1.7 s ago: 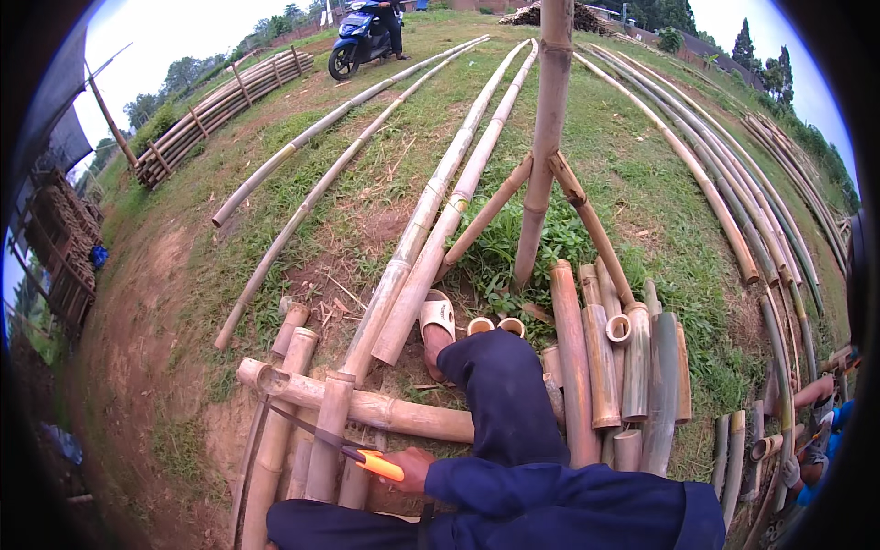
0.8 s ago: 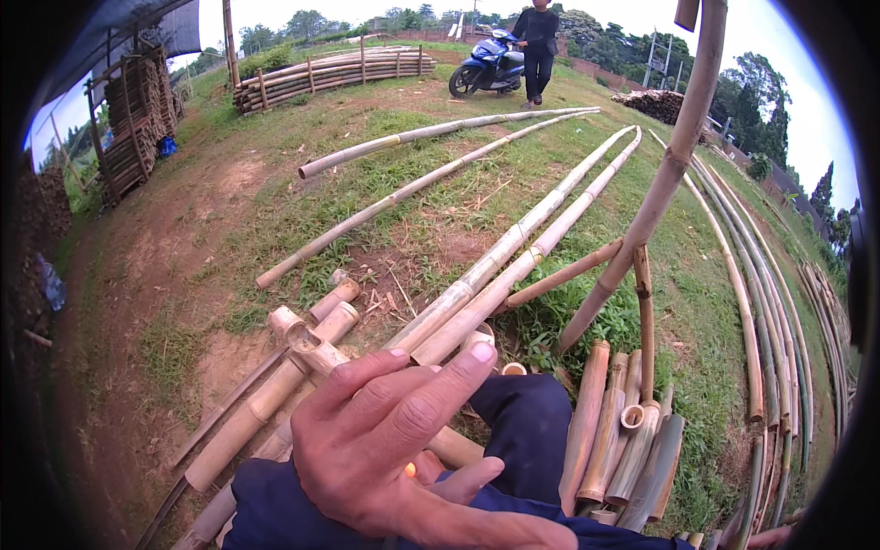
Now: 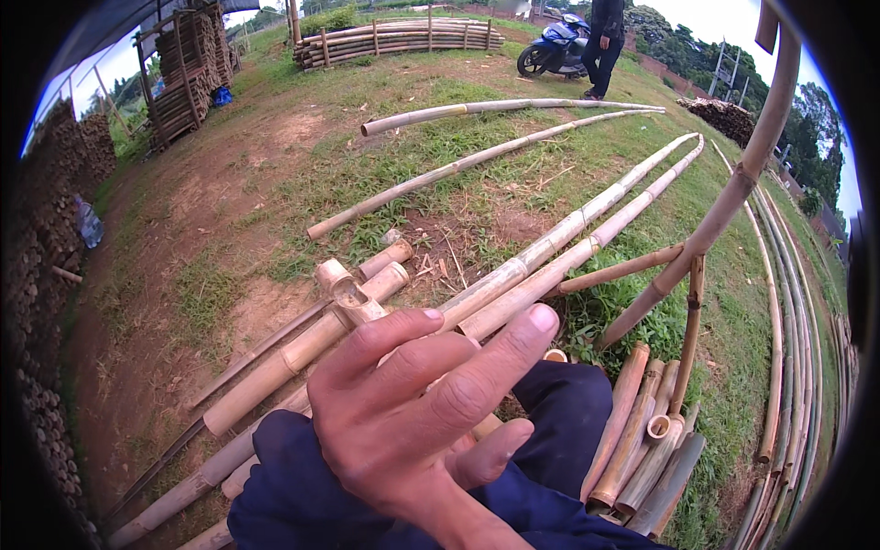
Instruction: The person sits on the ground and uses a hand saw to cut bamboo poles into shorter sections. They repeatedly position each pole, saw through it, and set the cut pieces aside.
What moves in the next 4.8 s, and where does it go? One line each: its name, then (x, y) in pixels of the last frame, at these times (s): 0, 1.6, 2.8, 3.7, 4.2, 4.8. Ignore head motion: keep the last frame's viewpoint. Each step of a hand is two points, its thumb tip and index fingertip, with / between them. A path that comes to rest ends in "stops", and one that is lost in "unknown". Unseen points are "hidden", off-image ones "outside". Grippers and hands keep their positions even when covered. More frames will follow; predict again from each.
left hand: (542, 411)/(580, 371) (305, 387)/(297, 371) (313, 384)/(303, 368) stops

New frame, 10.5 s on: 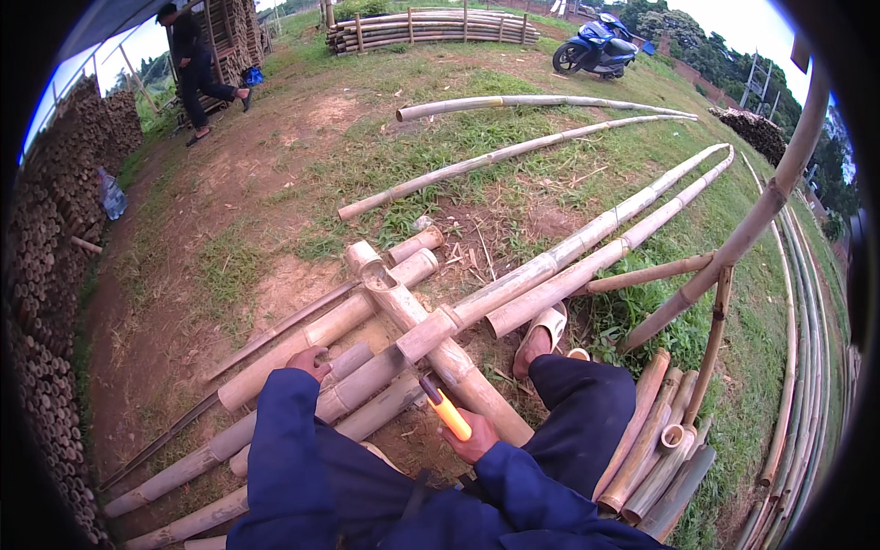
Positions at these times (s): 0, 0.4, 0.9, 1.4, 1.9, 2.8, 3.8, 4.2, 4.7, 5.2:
hand saw with orange handle: (429, 389) (428, 391) (433, 393) (434, 392) (421, 374) (447, 390) (466, 409) (465, 409) (454, 400) (455, 399)
short bamboo pole: (338, 399) (338, 399) (325, 409) (333, 406) (334, 404) (341, 400) (307, 417) (340, 401) (348, 400) (351, 398)
left hand: (329, 366)/(323, 351) (359, 359)/(351, 340) (404, 384)/(377, 352) (403, 379)/(383, 360) (403, 378)/(384, 358) (405, 376)/(389, 359) (398, 368)/(388, 357) (402, 378)/(384, 359) stops
right hand: (439, 431)/(446, 421) (436, 431)/(444, 419) (445, 435)/(456, 428) (448, 437)/(459, 428) (434, 417)/(442, 410) (459, 434)/(460, 421) (479, 452)/(480, 444) (476, 455)/(477, 442) (467, 443)/(467, 428) (470, 442)/(469, 433)

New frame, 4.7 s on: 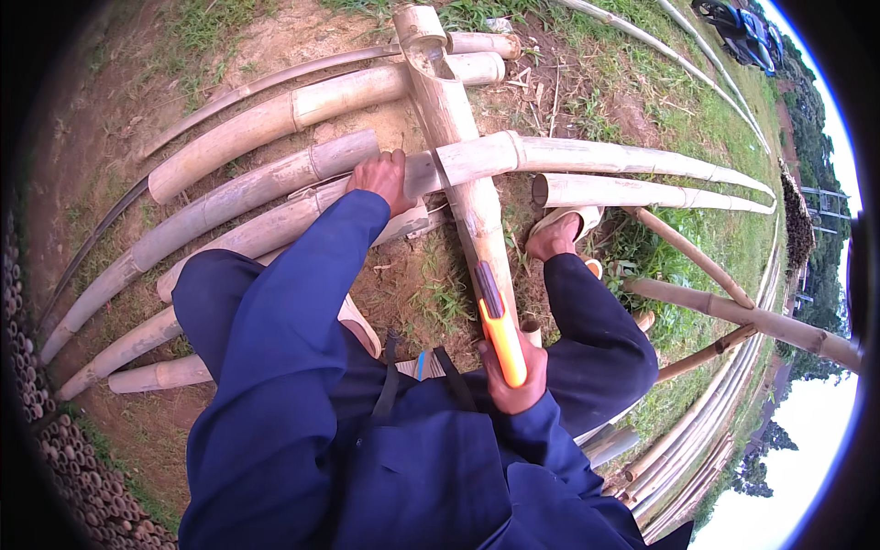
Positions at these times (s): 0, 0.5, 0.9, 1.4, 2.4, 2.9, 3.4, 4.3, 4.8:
hand saw with orange handle: (485, 278) (487, 277) (499, 355) (499, 332) (464, 244) stops
short bamboo pole: (320, 202) (325, 200) (324, 201) (329, 204) (306, 214) (309, 211) stops
right hand: (481, 345)/(488, 323) (486, 345)/(488, 330) (496, 399)/(500, 381) (492, 385)/(498, 365) (457, 305)/(465, 295) stops

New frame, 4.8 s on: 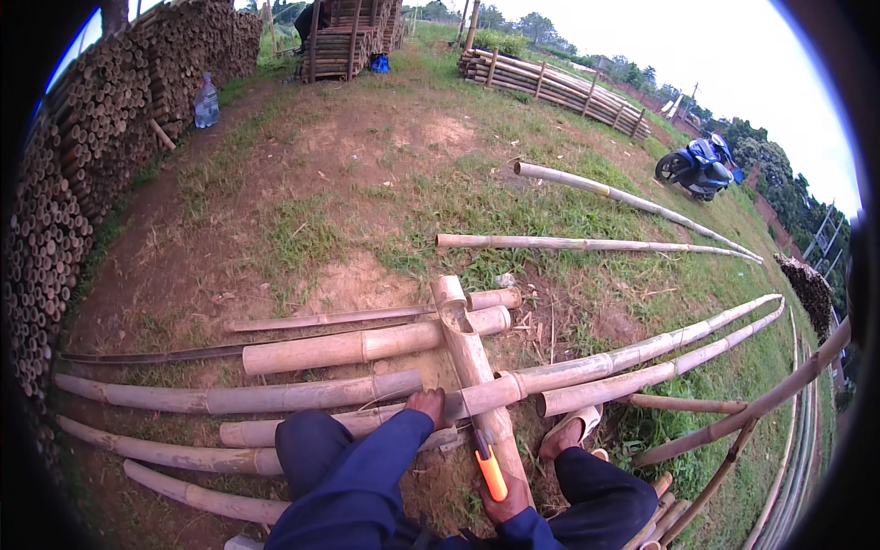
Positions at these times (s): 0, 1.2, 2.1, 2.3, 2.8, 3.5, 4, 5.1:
hand saw with orange handle: (481, 443) (490, 450) (477, 420) (483, 443) (497, 480) (495, 463) (525, 469) (507, 466)
right hand: (477, 485)/(484, 480) (489, 497)/(492, 489) (479, 468)/(483, 463) (483, 493)/(487, 485) (499, 530)/(502, 519) (492, 505)/(496, 495) (517, 525)/(527, 510) (510, 518)/(514, 507)

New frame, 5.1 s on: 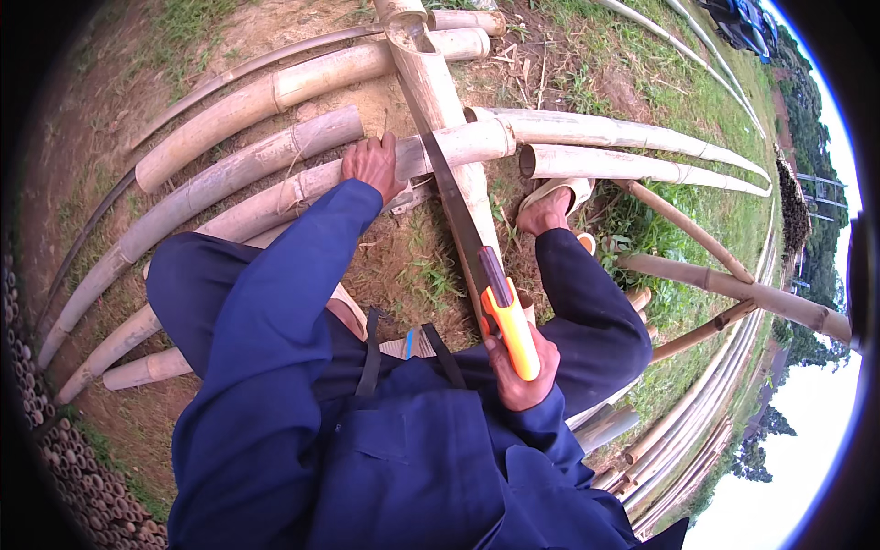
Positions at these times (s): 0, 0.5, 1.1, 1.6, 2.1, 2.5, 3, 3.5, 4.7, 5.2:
hand saw with orange handle: (487, 258) (462, 246) (484, 312) (473, 276) (474, 296) (471, 286) (472, 289) (473, 276) (465, 261) (456, 260)
short bamboo pole: (315, 183) (314, 183) (316, 183) (316, 182) (315, 182) (313, 178) (311, 177) (313, 175) (266, 186) (255, 192)
right hand: (489, 342)/(494, 325) (461, 327)/(469, 315) (478, 378)/(484, 361) (467, 343)/(473, 329) (470, 359)/(474, 341) (463, 349)/(470, 338) (463, 346)/(469, 334) (461, 335)/(467, 324) (464, 338)/(469, 325) (462, 339)/(471, 335)

